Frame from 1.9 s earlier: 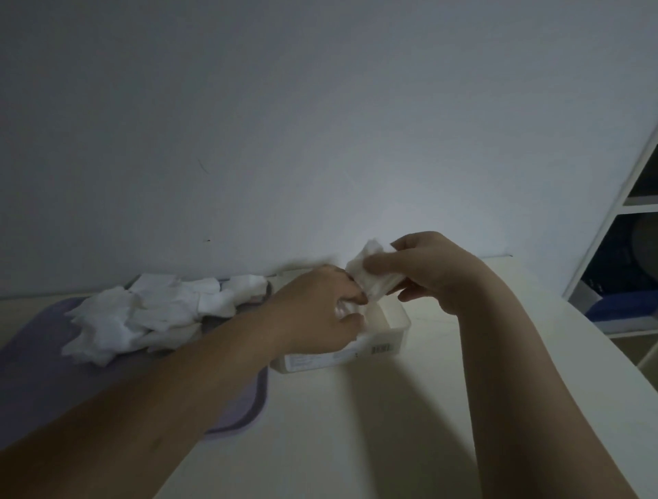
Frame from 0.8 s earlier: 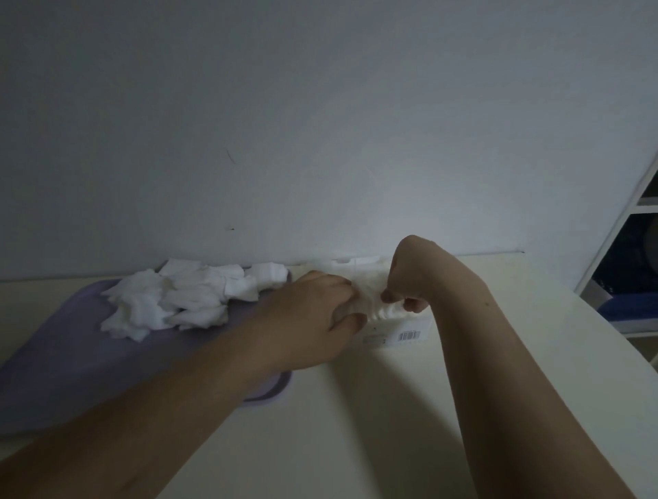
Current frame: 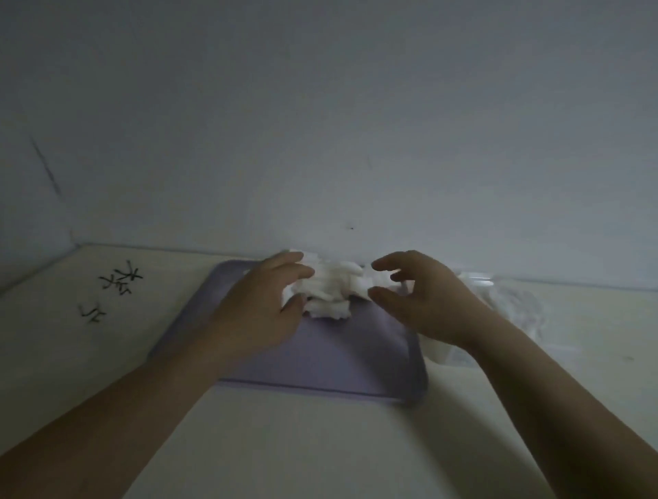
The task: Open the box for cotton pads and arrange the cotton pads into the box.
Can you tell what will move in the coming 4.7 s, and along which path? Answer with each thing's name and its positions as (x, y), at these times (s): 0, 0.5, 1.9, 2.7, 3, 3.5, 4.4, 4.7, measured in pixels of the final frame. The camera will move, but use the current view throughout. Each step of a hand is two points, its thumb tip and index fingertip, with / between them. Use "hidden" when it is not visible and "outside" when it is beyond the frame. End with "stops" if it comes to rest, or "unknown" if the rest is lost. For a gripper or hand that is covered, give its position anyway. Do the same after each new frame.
stack of white cotton pads: hidden (302, 292) (360, 258) (378, 301) (372, 306) (368, 311) (363, 298) (368, 311)
left hand: (302, 298)/(308, 277) (282, 307)/(299, 291) (282, 263)/(280, 253) (340, 294)/(345, 282) (357, 313)/(367, 297) (342, 316)/(350, 300) (346, 308)/(348, 293) (350, 307)/(356, 310)
right hand: (372, 290)/(372, 266) (302, 330)/(293, 282) (361, 264)/(359, 248) (382, 305)/(367, 283) (361, 320)/(364, 306) (357, 336)/(360, 296) (367, 325)/(376, 274) (341, 347)/(364, 277)

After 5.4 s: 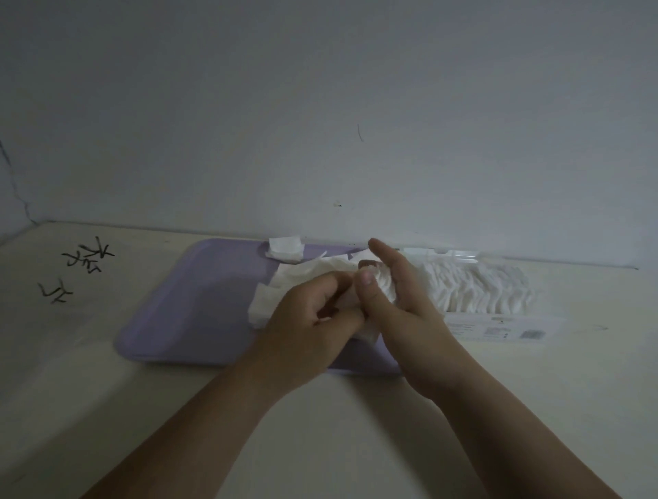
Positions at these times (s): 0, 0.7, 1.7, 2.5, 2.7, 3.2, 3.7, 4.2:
stack of white cotton pads: (364, 286) (351, 278) (346, 291) (340, 292) (343, 301) (346, 298) (351, 302) (349, 296)
left hand: (363, 308)/(377, 291) (351, 292)/(353, 246) (276, 304)/(281, 286) (334, 300)/(325, 286) (328, 297)/(336, 290) (338, 302)/(312, 292) (336, 296)/(333, 282) (326, 288)/(326, 272)
right hand: (359, 269)/(365, 238) (355, 266)/(350, 257) (341, 298)/(343, 282) (344, 298)/(349, 281) (343, 305)/(344, 283) (358, 305)/(344, 283) (362, 279)/(354, 286) (349, 283)/(342, 281)

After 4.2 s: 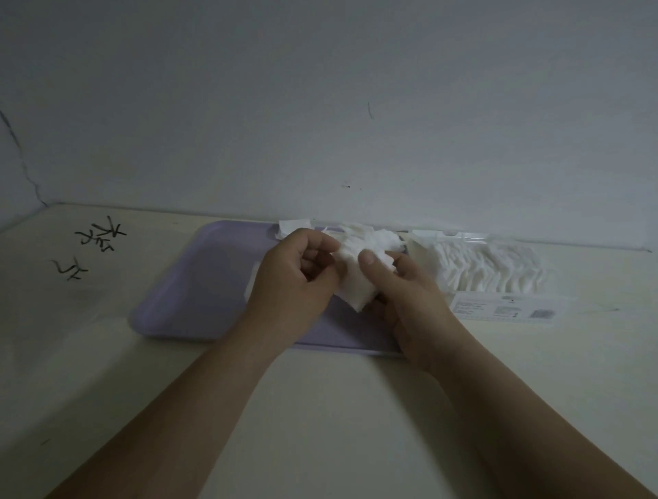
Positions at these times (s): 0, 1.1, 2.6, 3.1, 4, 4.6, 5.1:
stack of white cotton pads: (360, 274) (354, 293) (479, 229) (487, 265) (482, 261) (466, 269) (467, 274)
left hand: (337, 266)/(337, 250) (362, 325)/(359, 262) (419, 275)/(425, 254) (442, 289)/(453, 279) (447, 293)/(464, 292) (443, 279)/(447, 272) (444, 278)/(447, 280)
right hand: (360, 261)/(353, 260) (373, 276)/(364, 254) (472, 222)/(474, 236) (474, 248)/(498, 264) (461, 267)/(499, 266) (463, 258)/(465, 275) (494, 268)/(475, 246)

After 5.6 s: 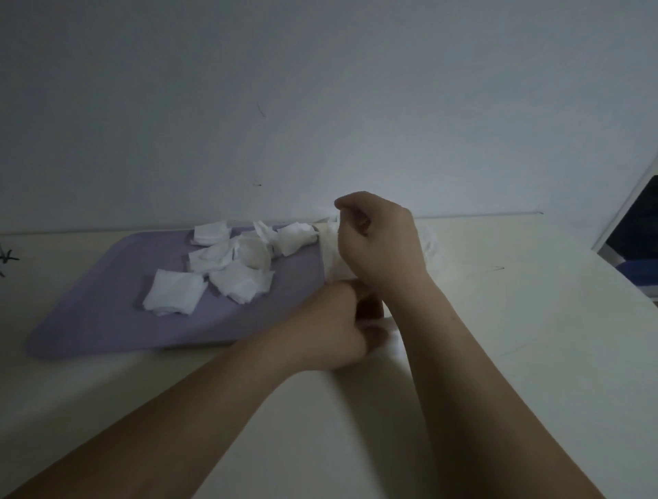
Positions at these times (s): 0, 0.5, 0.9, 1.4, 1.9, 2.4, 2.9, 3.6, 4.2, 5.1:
stack of white cotton pads: (389, 334) (245, 286) (238, 268) (248, 260) (213, 272) (213, 279) (210, 294) (221, 280) (278, 241) (239, 249)
small stack of white cotton pads: (175, 292) (175, 292) (197, 292) (205, 288) hidden hidden hidden hidden hidden hidden
left hand: (389, 331)/(384, 321) (237, 300)/(238, 285) (160, 279)/(150, 267) (179, 282)/(165, 272) (184, 283)/(189, 261) (199, 281)/(198, 267) (210, 310)/(205, 271) (202, 283)/(209, 251) (229, 264)/(222, 256) (217, 242)/(223, 243)
right hand: (350, 212)/(336, 201) (243, 294)/(247, 257) (243, 277)/(243, 279) (245, 271)/(243, 257) (227, 268)/(238, 264) (220, 263)/(213, 273) (208, 270)/(210, 271) (224, 286)/(221, 252) (279, 238)/(282, 240) (250, 252)/(257, 251)

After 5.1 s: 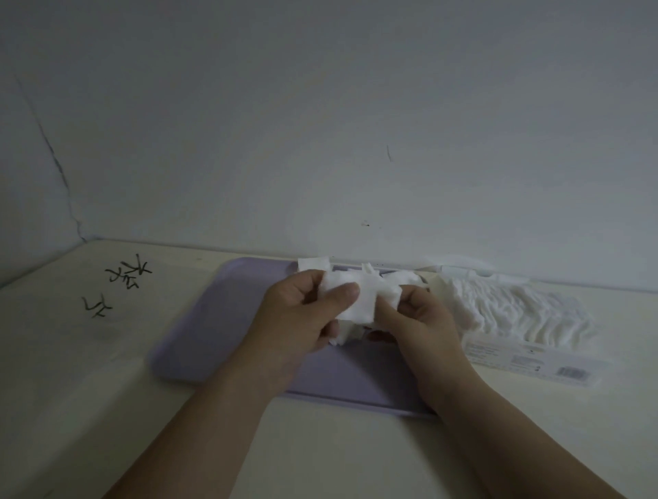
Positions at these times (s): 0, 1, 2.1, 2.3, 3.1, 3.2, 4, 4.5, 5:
stack of white cotton pads: (362, 296) (390, 296) (387, 295) (386, 297) (365, 309) (365, 314) (359, 311) (372, 302) (379, 298)
small stack of white cotton pads: (313, 287) (313, 287) (313, 287) (313, 287) (313, 287) (313, 287) (313, 287) (313, 287) (316, 304)
left hand: (351, 290)/(352, 290) (355, 334)/(334, 328) (357, 331)/(334, 334) (352, 337)/(339, 323) (351, 317)/(344, 304) (353, 321)/(359, 310) (348, 314)/(338, 304) (298, 279)/(302, 272) (318, 309)/(315, 307)
right hand: (372, 302)/(376, 301) (390, 291)/(397, 292) (383, 290)/(391, 292) (380, 290)/(393, 292) (360, 313)/(375, 301) (360, 326)/(370, 305) (366, 319)/(364, 306) (369, 299)/(380, 296) (379, 295)/(389, 294)

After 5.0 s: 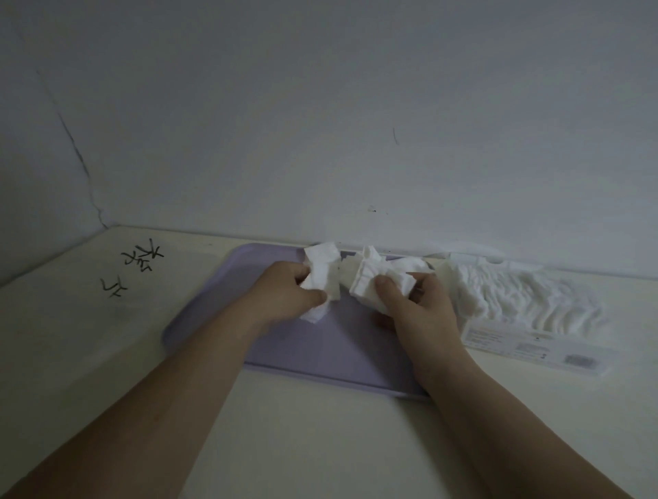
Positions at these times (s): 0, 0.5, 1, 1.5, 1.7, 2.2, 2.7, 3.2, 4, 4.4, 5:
stack of white cotton pads: (380, 283) (357, 303) (348, 305) (357, 294) (372, 284) (353, 299) (346, 312) (352, 314) (352, 307) (362, 285) (588, 278)
small stack of white cotton pads: (320, 288) (317, 293) (316, 292) (309, 273) (315, 261) (327, 331) hidden hidden hidden hidden hidden
left hand: (322, 293)/(318, 292) (331, 312)/(327, 284) (336, 310)/(331, 285) (310, 266)/(313, 263) (306, 264)/(309, 252) (315, 330)/(325, 316) (327, 335)/(319, 317) (356, 346)/(371, 288) (350, 321)/(357, 294) (366, 292)/(363, 263) (519, 305)/(538, 299)
right hand: (380, 280)/(390, 280) (358, 295)/(372, 283) (357, 295)/(357, 291) (356, 298)/(367, 289) (372, 289)/(384, 267) (350, 324)/(363, 294) (358, 338)/(350, 281) (360, 352)/(348, 270) (381, 256)/(360, 264) (359, 290)/(360, 267) (596, 273)/(594, 298)

